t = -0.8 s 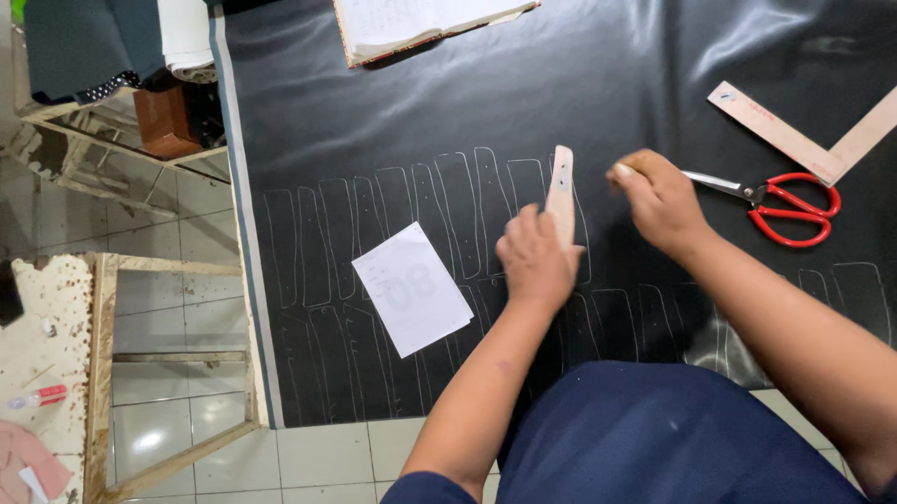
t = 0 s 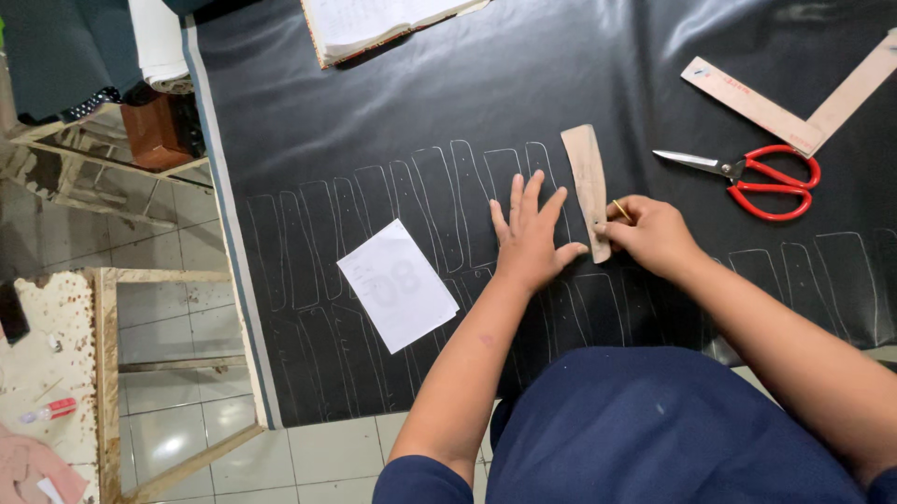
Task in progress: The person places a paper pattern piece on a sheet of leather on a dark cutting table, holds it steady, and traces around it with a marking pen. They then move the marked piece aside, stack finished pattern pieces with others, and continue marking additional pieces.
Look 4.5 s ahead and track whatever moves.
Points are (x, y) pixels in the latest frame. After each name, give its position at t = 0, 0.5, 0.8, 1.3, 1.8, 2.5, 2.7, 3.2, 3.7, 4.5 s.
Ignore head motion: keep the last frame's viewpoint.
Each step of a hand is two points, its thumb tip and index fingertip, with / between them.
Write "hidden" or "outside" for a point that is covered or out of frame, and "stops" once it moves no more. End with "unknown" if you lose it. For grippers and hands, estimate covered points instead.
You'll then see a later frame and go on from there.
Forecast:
thin gold marking pen: (621, 211) (611, 215) (610, 216) (611, 217) (609, 215) (573, 200) (568, 186) (556, 127) (583, 129) (607, 222)
left hand: (580, 245)/(559, 187) (584, 254)/(567, 199) (583, 255)/(567, 200) (582, 253)/(568, 198) (582, 251)/(574, 205) (601, 252)/(587, 227) (601, 245)/(591, 228) (595, 230)/(591, 219) (591, 238)/(591, 215) (587, 246)/(587, 203)
right hand: (599, 226)/(605, 220) (595, 233)/(607, 214) (595, 235)/(607, 215) (601, 235)/(598, 204) (601, 235)/(600, 206) (570, 206)/(575, 201) (566, 189)/(572, 183) (554, 129)/(557, 126) (583, 123)/(585, 121) (610, 228)/(610, 223)

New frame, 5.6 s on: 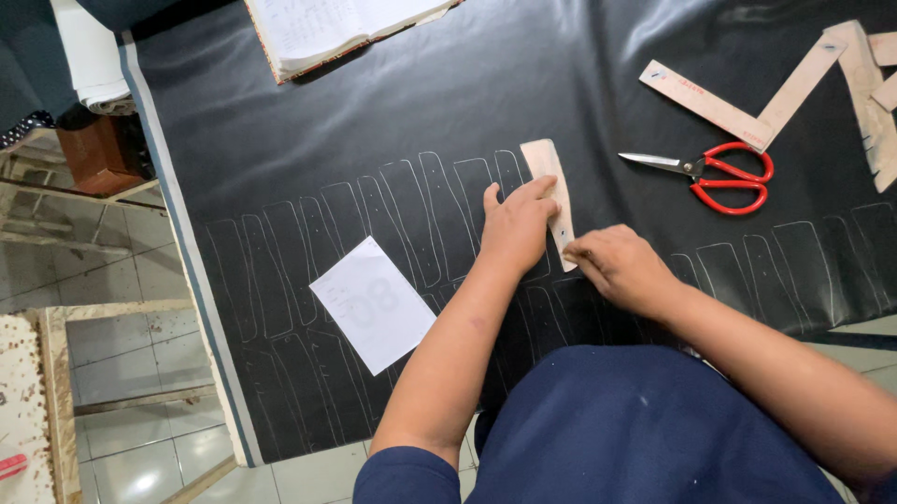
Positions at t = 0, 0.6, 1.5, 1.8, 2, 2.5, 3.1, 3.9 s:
tan tapered paper pattern piece: (554, 204) (554, 205) (555, 204) (554, 201) (555, 203) (555, 201) (553, 202) (591, 226)
thin gold marking pen: (569, 255) (572, 232) (580, 241) (580, 245) (600, 242) (608, 232) (608, 227) (602, 220)
left hand: (545, 217)/(556, 214) (542, 216)/(555, 214) (552, 220)/(554, 213) (550, 220)/(555, 211) (550, 219)/(554, 212) (548, 221)/(554, 213) (548, 229)/(555, 215) (623, 275)/(617, 261)
right hand: (572, 260)/(569, 252) (577, 239)/(573, 233) (582, 247)/(579, 242) (585, 251)/(585, 247) (597, 246)/(596, 246) (603, 245)/(598, 223) (600, 248)/(603, 220) (593, 242)/(601, 214)

